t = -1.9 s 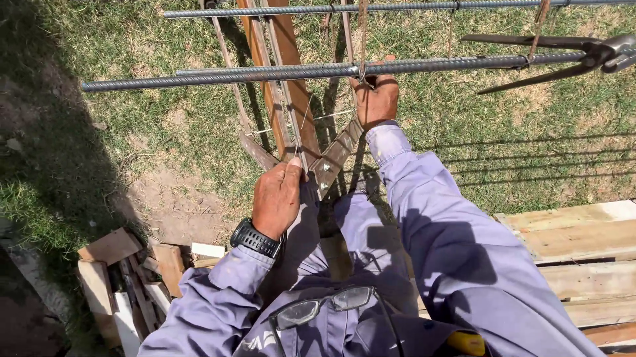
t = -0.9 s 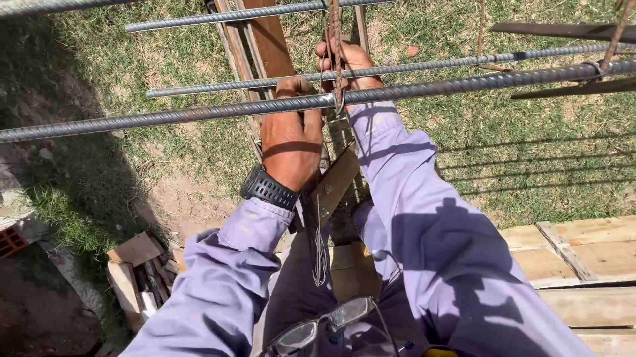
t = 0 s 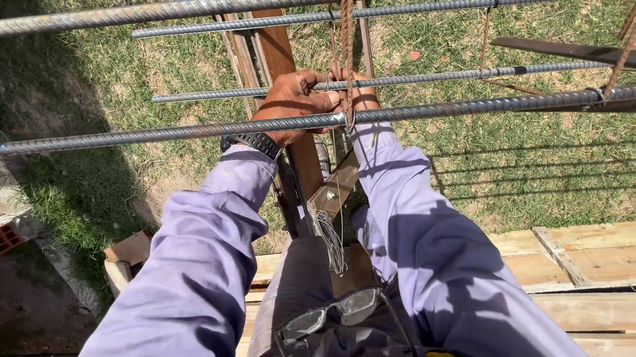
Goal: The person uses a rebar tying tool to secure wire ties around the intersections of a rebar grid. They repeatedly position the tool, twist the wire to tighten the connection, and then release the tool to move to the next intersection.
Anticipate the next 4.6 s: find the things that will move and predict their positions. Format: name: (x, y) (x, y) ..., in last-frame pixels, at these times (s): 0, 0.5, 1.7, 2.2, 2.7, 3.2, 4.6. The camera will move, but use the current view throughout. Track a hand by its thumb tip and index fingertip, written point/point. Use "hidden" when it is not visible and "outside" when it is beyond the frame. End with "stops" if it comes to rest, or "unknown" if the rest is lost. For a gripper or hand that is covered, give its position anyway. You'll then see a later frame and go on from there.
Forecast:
bundle of tie wire: (331, 243) (334, 238) (337, 230) (339, 225) stops
left hand: (339, 99)/(335, 86) (339, 93)/(318, 92) (336, 89)/(333, 90) (335, 89)/(324, 92) (337, 89)/(334, 82) (343, 89)/(329, 89) (341, 91)/(325, 87)
right hand: (338, 75)/(330, 63) (358, 121)/(356, 125) (341, 87)/(332, 63) (351, 117)/(354, 124) (367, 91)/(375, 97) (340, 52)/(350, 56) (343, 69)/(344, 82)

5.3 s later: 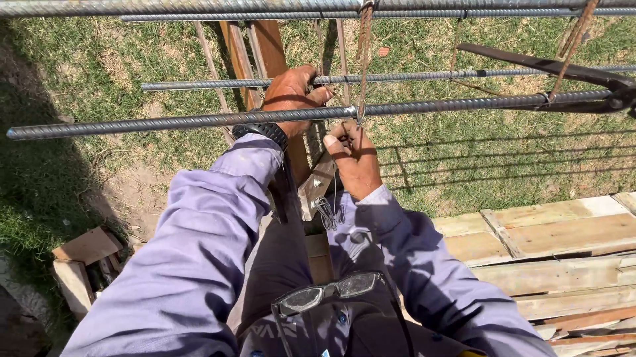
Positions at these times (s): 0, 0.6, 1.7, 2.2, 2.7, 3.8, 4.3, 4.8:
long steel tying pincers: (566, 85) (566, 85) (566, 85) (583, 93) hidden (353, 137) stops
bundle of tie wire: (329, 212) (336, 216) (366, 126) (365, 149) stops
left hand: (329, 90)/(323, 77) (315, 79)/(320, 62) (313, 88)/(325, 73) (319, 83)/(327, 76) (320, 79)/(325, 82) (323, 82)/(321, 77) stops
right hand: (332, 139)/(336, 130) (329, 118)/(326, 111) (361, 121)/(360, 108) outside unknown

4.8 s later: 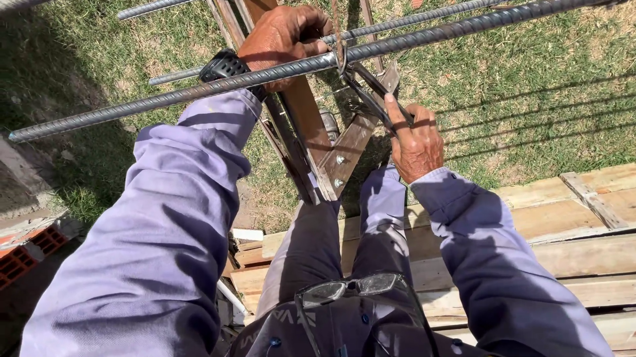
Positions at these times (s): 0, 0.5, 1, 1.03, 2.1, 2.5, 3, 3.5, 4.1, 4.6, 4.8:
long steel tying pincers: (376, 97) (375, 96) (378, 95) (377, 95) (365, 143) (363, 138) (360, 112) (361, 111) (360, 111) (368, 126) (367, 126)
bundle of tie wire: (368, 111) (368, 111) (368, 120) (366, 120) (380, 213) (400, 191) (398, 163) (405, 163) (411, 173) (404, 190) (407, 194)
left hand: (324, 45)/(320, 40) (309, 49)/(319, 18) (375, 113)/(354, 102) (371, 110)/(356, 104) (370, 79)/(377, 99) (369, 73)/(373, 100) (353, 72)/(362, 99) (355, 72)/(363, 96) (354, 70)/(362, 95) (384, 82)/(385, 98) (374, 85)/(385, 109)
right hand: (403, 133)/(390, 98) (397, 126)/(389, 100) (390, 127)/(397, 135) (392, 130)/(401, 141) (369, 155)/(356, 184) (374, 195)/(401, 158) (392, 179)/(403, 157) (396, 180)/(415, 145) (388, 179)/(397, 159) (377, 195)/(386, 187) (381, 208)/(388, 194)

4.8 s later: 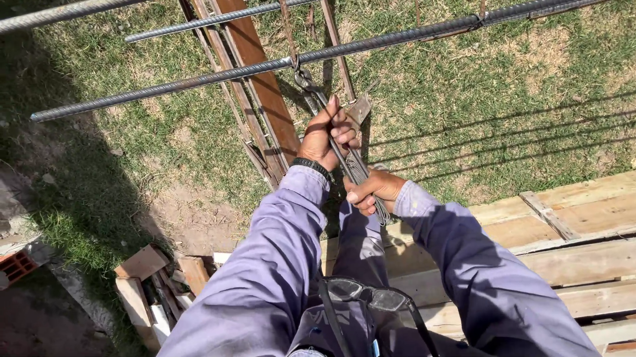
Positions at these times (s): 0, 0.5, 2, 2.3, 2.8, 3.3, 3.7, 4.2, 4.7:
long steel tying pincers: (336, 137) (330, 128) (355, 144) (380, 174) (448, 193) (479, 192) (522, 193) (450, 223) (509, 167)
bundle of tie wire: (368, 188) (360, 176) (373, 215) (390, 247) (419, 266) (368, 251) (322, 237) (427, 260) (271, 153)
left hand: (336, 98)/(345, 117) (336, 101)/(334, 121) (371, 152)/(362, 155) (380, 187)/(370, 190) (437, 208)/(423, 212) (405, 205)/(392, 216) (357, 206)/(341, 206) (493, 223)/(460, 224) (324, 106)/(287, 84)
right hand: (347, 202)/(353, 191) (339, 189)/(349, 184) (363, 179)/(359, 195) (390, 206)/(381, 210) (447, 238)/(439, 223) (476, 234)/(474, 217) (519, 237)/(499, 210) (468, 272)/(452, 262) (498, 215)/(498, 197)

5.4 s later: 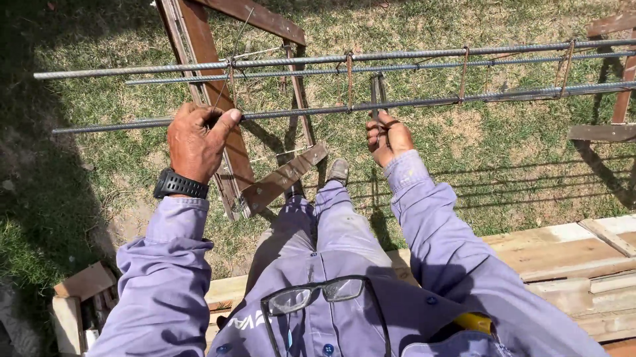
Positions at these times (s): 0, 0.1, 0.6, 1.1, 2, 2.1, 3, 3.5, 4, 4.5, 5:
long steel tying pincers: (379, 111) (373, 103) (359, 101) (356, 99) (358, 124) (365, 118) (365, 121) (355, 103) (355, 99) (365, 115) (394, 180)
bundle of tie wire: (204, 134) (207, 129) (205, 123) (209, 120) (206, 123) (208, 123) (210, 121) stops
right hand: (376, 116)/(376, 117) (367, 109)/(365, 111) (362, 115)/(356, 122) (360, 116)/(355, 124) (358, 131)/(357, 139) (365, 125)/(363, 134) (363, 131)/(361, 139) (363, 112)/(358, 121) (357, 114)/(353, 124) (362, 122)/(357, 129) (392, 202)/(392, 189)

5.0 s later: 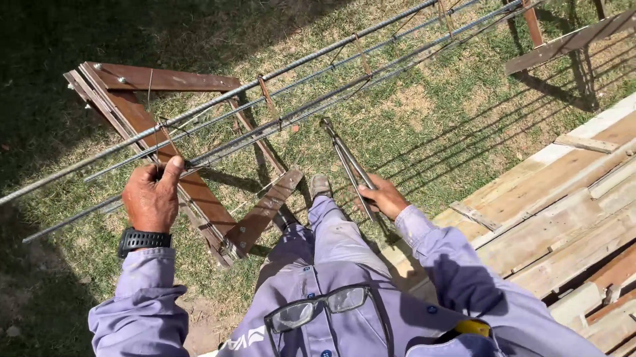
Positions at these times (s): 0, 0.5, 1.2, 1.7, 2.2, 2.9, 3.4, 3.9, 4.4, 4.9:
long steel tying pincers: (350, 167) (450, 213) (470, 235) (499, 192) (563, 125) outside outside (472, 3) (472, 48) (462, 54)
bundle of tie wire: (157, 177) (204, 228) (368, 229) (399, 203) (391, 148) (440, 76) (444, 69) (448, 64) (434, 77) (437, 78)
left hand: (171, 159)/(168, 172) (220, 217)/(215, 233) (448, 242)/(408, 247) (463, 207)/(439, 210) (399, 119)/(399, 123) (447, 50)/(441, 44) (443, 51)/(440, 54) (454, 38)/(443, 56) (436, 58)/(432, 71) (448, 53)/(439, 65)
right hand: (355, 186)/(353, 175) (423, 238)/(422, 224) (470, 250)/(466, 250) (497, 205)/(494, 206) (545, 120)/(547, 129) (496, 3)/(484, 12) outside outside/(446, 11) (453, 56)/(449, 58) (458, 54)/(458, 52)

